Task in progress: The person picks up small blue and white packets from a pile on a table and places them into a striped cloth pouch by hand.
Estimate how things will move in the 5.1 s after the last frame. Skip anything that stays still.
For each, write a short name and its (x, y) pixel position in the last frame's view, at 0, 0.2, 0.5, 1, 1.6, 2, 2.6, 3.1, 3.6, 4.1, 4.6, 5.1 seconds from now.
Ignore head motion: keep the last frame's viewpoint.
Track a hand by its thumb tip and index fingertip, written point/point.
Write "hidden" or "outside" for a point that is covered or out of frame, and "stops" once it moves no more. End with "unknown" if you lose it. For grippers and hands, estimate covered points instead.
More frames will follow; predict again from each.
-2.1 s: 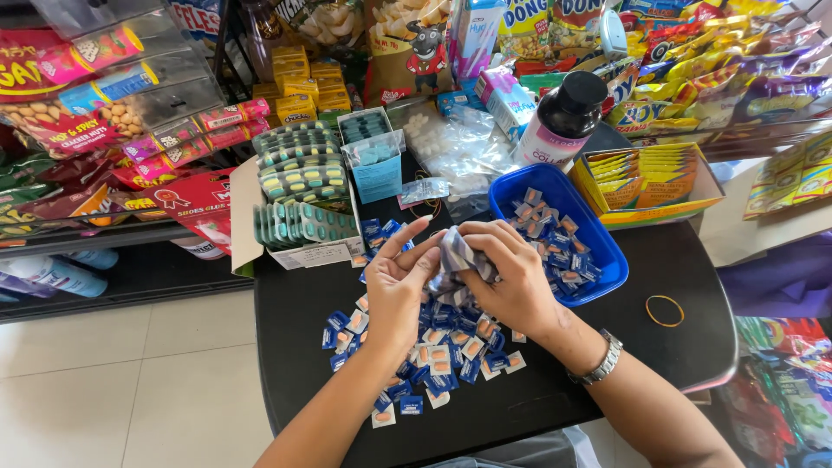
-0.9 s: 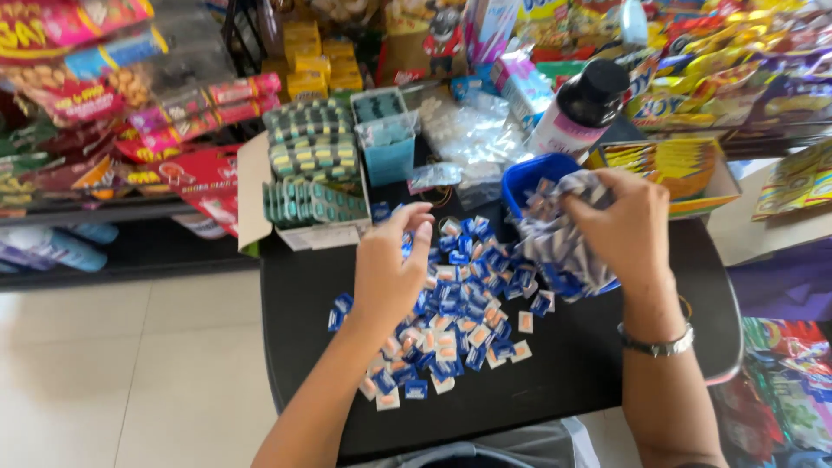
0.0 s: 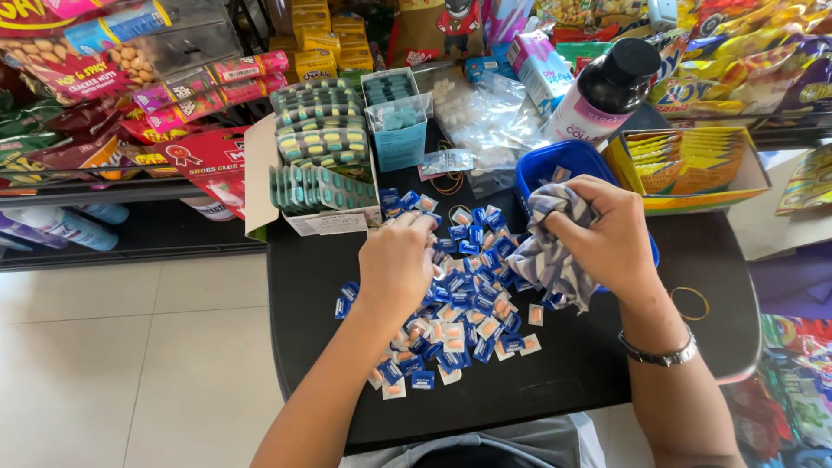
grey and white striped cloth: (551, 247) (547, 248) (489, 253) (480, 253) (491, 261) (490, 261) (493, 260) (510, 282) (488, 265) stops
small blue and white packet: hidden (424, 237) (440, 238) (464, 240) (474, 228) hidden hidden hidden hidden hidden hidden hidden
left hand: (427, 247)/(429, 229) (445, 233)/(440, 210) (462, 237)/(466, 223) (459, 235)/(468, 234) (468, 237)/(478, 243) (466, 233)/(472, 228) (468, 234)/(473, 234) (475, 259)/(480, 263) (463, 232)/(465, 231) stops
right hand: (549, 213)/(544, 201) (540, 214)/(531, 203) (484, 250)/(475, 221) (472, 257)/(476, 221) (484, 236)/(487, 214) (484, 234)/(475, 219) (489, 235)/(483, 217) (493, 255)/(480, 243) (485, 243)/(476, 217) (488, 251)/(480, 216) (477, 253)/(473, 215) (475, 245)/(479, 215)

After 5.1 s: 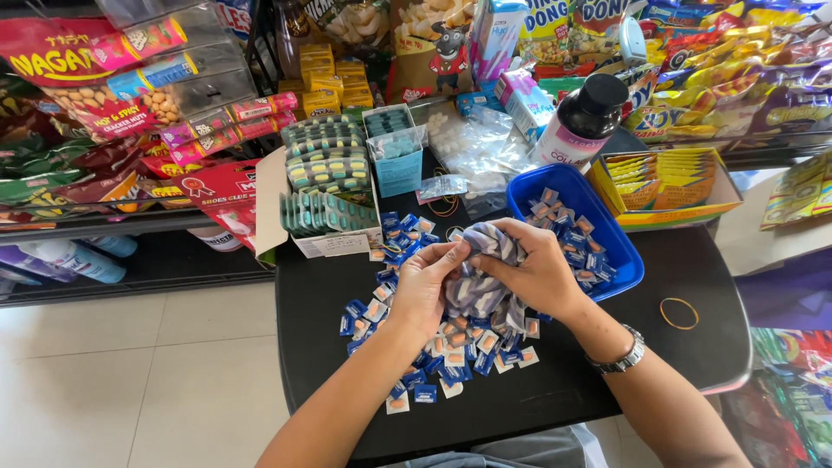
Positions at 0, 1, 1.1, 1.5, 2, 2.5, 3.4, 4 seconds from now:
grey and white striped cloth: (482, 276) (493, 277) (494, 277) (495, 275) (479, 276) (487, 282) (556, 260) (556, 267)
left hand: (462, 247)/(460, 248) (472, 249)/(472, 255) (471, 249)/(471, 255) (474, 251)/(470, 243) (463, 240)/(454, 235) (472, 251)/(466, 232) (443, 238)/(448, 237) (441, 252)/(446, 240)
right hand: (472, 260)/(475, 232) (487, 261)/(481, 237) (490, 257)/(483, 238) (493, 244)/(487, 232) (484, 250)/(469, 230) (483, 259)/(475, 240) (574, 198)/(586, 189) (572, 203)/(594, 191)

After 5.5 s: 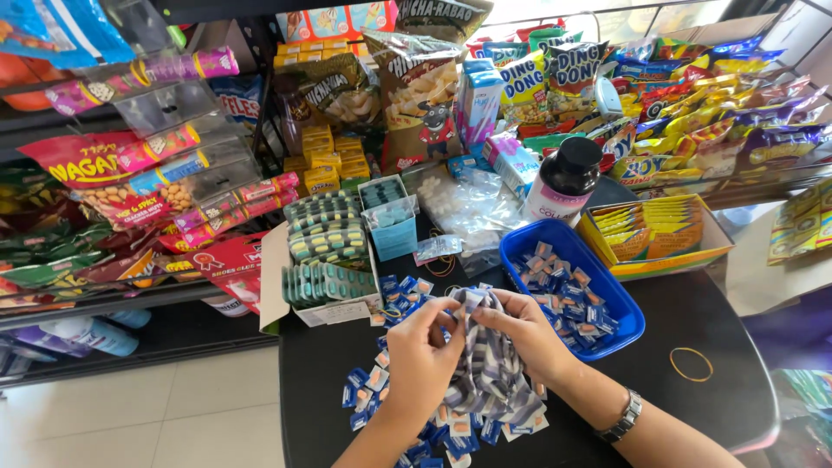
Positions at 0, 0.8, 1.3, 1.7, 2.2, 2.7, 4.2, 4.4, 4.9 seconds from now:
small blue and white packet: (459, 303) (467, 303) (465, 305) (468, 314) (466, 320) (468, 316) (458, 300) stops
left hand: (465, 319)/(457, 304) (463, 318)/(464, 312) (460, 314)/(461, 309) (456, 318)/(460, 315) stops
right hand: (479, 313)/(465, 305) (483, 300)/(469, 296) (480, 308)/(468, 297) (482, 308)/(476, 314) (485, 312)/(475, 310) (485, 321)/(475, 307) (472, 331)/(471, 314) stops

